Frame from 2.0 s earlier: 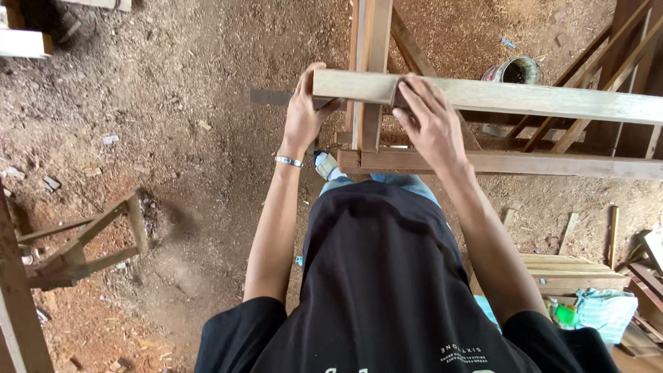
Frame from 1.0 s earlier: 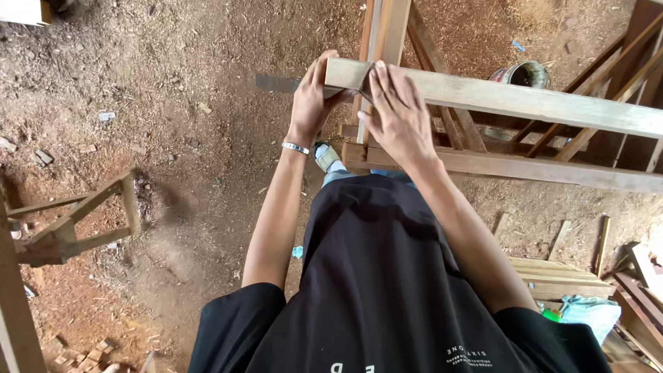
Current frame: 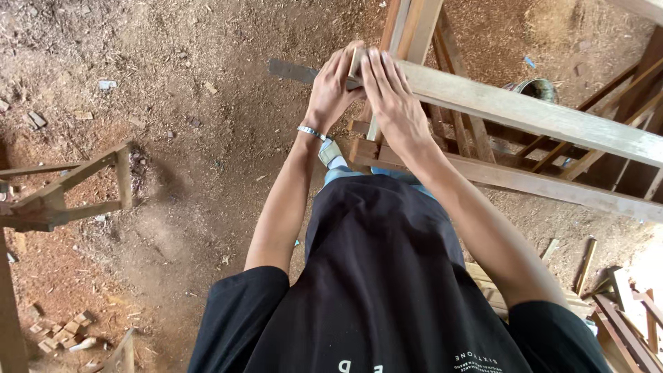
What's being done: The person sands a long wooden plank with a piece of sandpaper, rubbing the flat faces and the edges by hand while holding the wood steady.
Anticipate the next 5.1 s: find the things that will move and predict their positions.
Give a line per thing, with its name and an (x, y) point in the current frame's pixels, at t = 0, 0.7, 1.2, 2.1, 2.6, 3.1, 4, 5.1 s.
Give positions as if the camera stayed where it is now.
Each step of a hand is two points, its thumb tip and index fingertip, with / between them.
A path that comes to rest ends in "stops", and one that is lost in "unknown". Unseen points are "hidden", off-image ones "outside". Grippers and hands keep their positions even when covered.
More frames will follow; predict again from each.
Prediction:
long pale wooden plank: (503, 106) (510, 106) (504, 109) (494, 110) (493, 115) (491, 113) (487, 110) (499, 105)
dark piece of sandpaper: (364, 70) (359, 83) (357, 75) (356, 67) (338, 71) (364, 77) (410, 87) (463, 93)
left hand: (363, 90)/(356, 45) (364, 90)/(352, 47) (362, 89)/(346, 44) (361, 82)/(337, 39) (346, 91)/(328, 50) (339, 87)/(327, 48) (358, 89)/(338, 49) (355, 81)/(325, 36)
right hand: (384, 93)/(368, 59) (377, 104)/(364, 75) (377, 94)/(352, 62) (378, 85)/(357, 57) (358, 93)/(341, 60) (347, 86)/(326, 57) (432, 112)/(407, 81) (467, 102)/(472, 75)

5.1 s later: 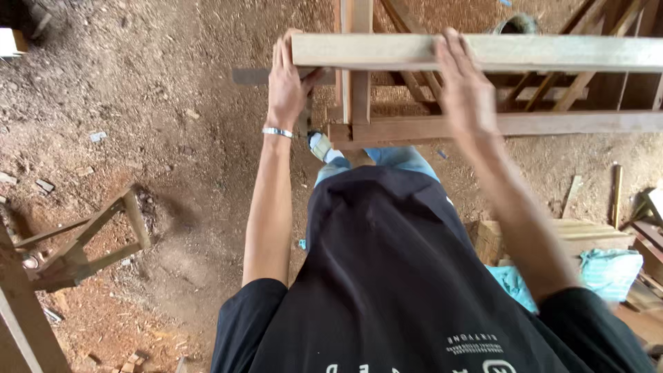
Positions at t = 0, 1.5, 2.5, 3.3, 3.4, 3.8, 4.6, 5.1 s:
long pale wooden plank: (487, 52) (502, 51) (491, 48) (485, 45) (494, 41) (501, 47) (506, 40) (484, 42)
dark piece of sandpaper: (440, 51) (398, 50) (410, 52) (405, 37) (370, 50) (421, 43) (424, 46) (401, 43)
left hand: (328, 72)/(284, 34) (330, 84)/(345, 48) (342, 68)/(334, 21) (339, 66)/(328, 22) (339, 64)/(328, 20) (344, 66)/(338, 21) (370, 63)/(346, 20) (344, 54)/(345, 19)
right hand: (446, 59)/(445, 29) (409, 78)/(388, 51) (420, 75)/(406, 45) (425, 42)/(411, 27) (428, 48)/(409, 36) (451, 49)/(434, 29) (408, 74)/(424, 35) (384, 98)/(407, 34)

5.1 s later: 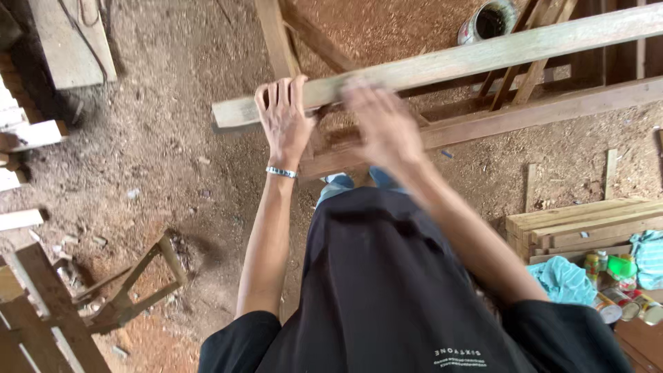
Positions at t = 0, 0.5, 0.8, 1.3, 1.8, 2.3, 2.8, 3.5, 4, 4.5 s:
long pale wooden plank: (437, 66) (431, 69) (436, 62) (454, 58) (450, 55) (442, 64) (437, 54) (429, 62) (432, 63) (422, 62)
dark piece of sandpaper: (352, 89) (352, 89) (407, 73) (420, 68) (408, 65) (371, 84) (400, 67) (385, 80) (414, 85) (436, 77)
left hand: (311, 106)/(301, 79) (328, 104)/(298, 79) (325, 110)/(298, 79) (324, 109)/(295, 80) (327, 110)/(295, 83) (331, 109)/(297, 84) (319, 104)/(289, 85) (321, 108)/(288, 86) (318, 113)/(285, 87) (313, 113)/(280, 91)
right hand: (350, 139)/(354, 82) (331, 120)/(330, 89) (395, 90)/(381, 69) (424, 74)/(405, 59) (429, 67)/(411, 51) (362, 89)/(349, 66) (409, 84)/(396, 72) (395, 85)/(378, 68) (428, 97)/(426, 75) (449, 87)/(452, 62)

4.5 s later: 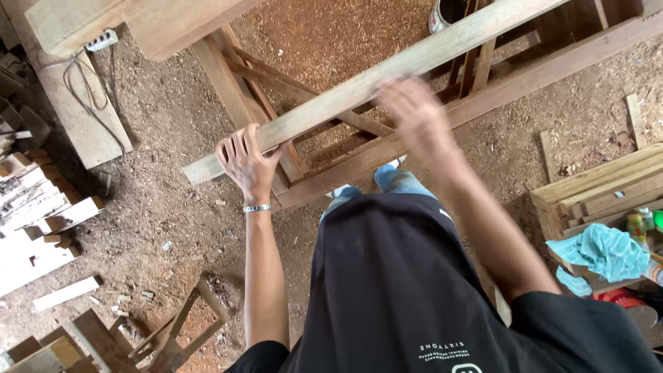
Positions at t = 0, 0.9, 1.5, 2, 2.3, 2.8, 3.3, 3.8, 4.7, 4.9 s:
long pale wooden plank: (383, 75) (384, 78) (392, 74) (396, 80) (398, 75) (390, 73) (406, 70) (418, 57) (406, 70) (397, 87)
dark piece of sandpaper: (392, 89) (419, 79) (369, 98) (412, 69) (333, 111) (429, 51) (484, 22) (478, 22) (382, 86) (467, 70)
left hand: (291, 140)/(256, 126) (291, 142)/(255, 128) (289, 145)/(251, 132) (287, 145)/(251, 133) (287, 144)/(252, 129) (287, 144)/(251, 132) (352, 116)/(324, 86) (378, 101)/(344, 80) (350, 127)/(333, 90) (331, 161)/(315, 129)
right hand: (407, 95)/(402, 73) (420, 87)/(408, 78) (374, 103)/(360, 95) (407, 79)/(396, 63) (343, 114)/(326, 101) (435, 57)/(421, 46) (481, 32)/(478, 12) (469, 28)/(461, 17) (401, 111)/(382, 82) (441, 90)/(447, 56)

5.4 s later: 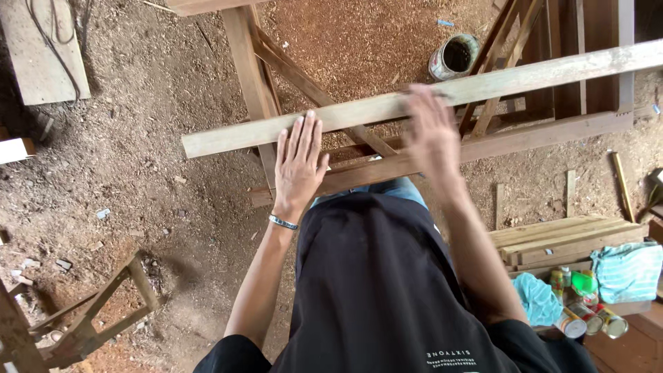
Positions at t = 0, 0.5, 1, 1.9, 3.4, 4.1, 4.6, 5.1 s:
long pale wooden plank: (406, 104) (418, 99) (431, 79) (438, 77) (420, 85) (421, 84) (420, 81) (426, 82)
dark piece of sandpaper: (425, 99) (360, 111) (409, 89) (493, 62) (469, 69) (464, 76) (457, 66) (460, 55)
left hand: (327, 156)/(318, 121) (323, 152)/(315, 117) (346, 134)/(326, 95) (405, 106)/(383, 79) (400, 111)/(373, 81) (401, 110)/(374, 81) (397, 108)/(375, 78) (404, 108)/(375, 80)
right hand: (409, 124)/(407, 102) (369, 132)/(351, 114) (386, 109)/(397, 75) (443, 86)/(468, 48) (459, 78)/(479, 56) (455, 60)/(479, 47) (443, 55)/(449, 46) (449, 47)/(452, 43)

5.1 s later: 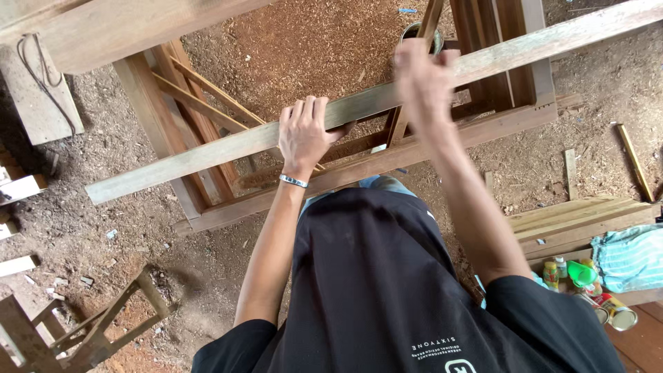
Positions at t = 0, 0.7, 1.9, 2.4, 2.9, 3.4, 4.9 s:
long pale wooden plank: (375, 99) (360, 99) (325, 104) (328, 107) (318, 117) (318, 118) (309, 122)
dark piece of sandpaper: (408, 68) (377, 87) (405, 89) (396, 91) (404, 97) (404, 96) (398, 98)
left hand: (356, 127)/(323, 100) (352, 103)/(348, 72) (348, 109)/(334, 81) (346, 113)/(331, 87) (346, 132)/(322, 99) stops
right hand: (397, 60)/(399, 56) (376, 74)/(382, 70) (398, 73)/(409, 69) (390, 73)/(399, 69) (397, 82)/(411, 79) (396, 80)/(412, 77) (392, 83)/(400, 78)

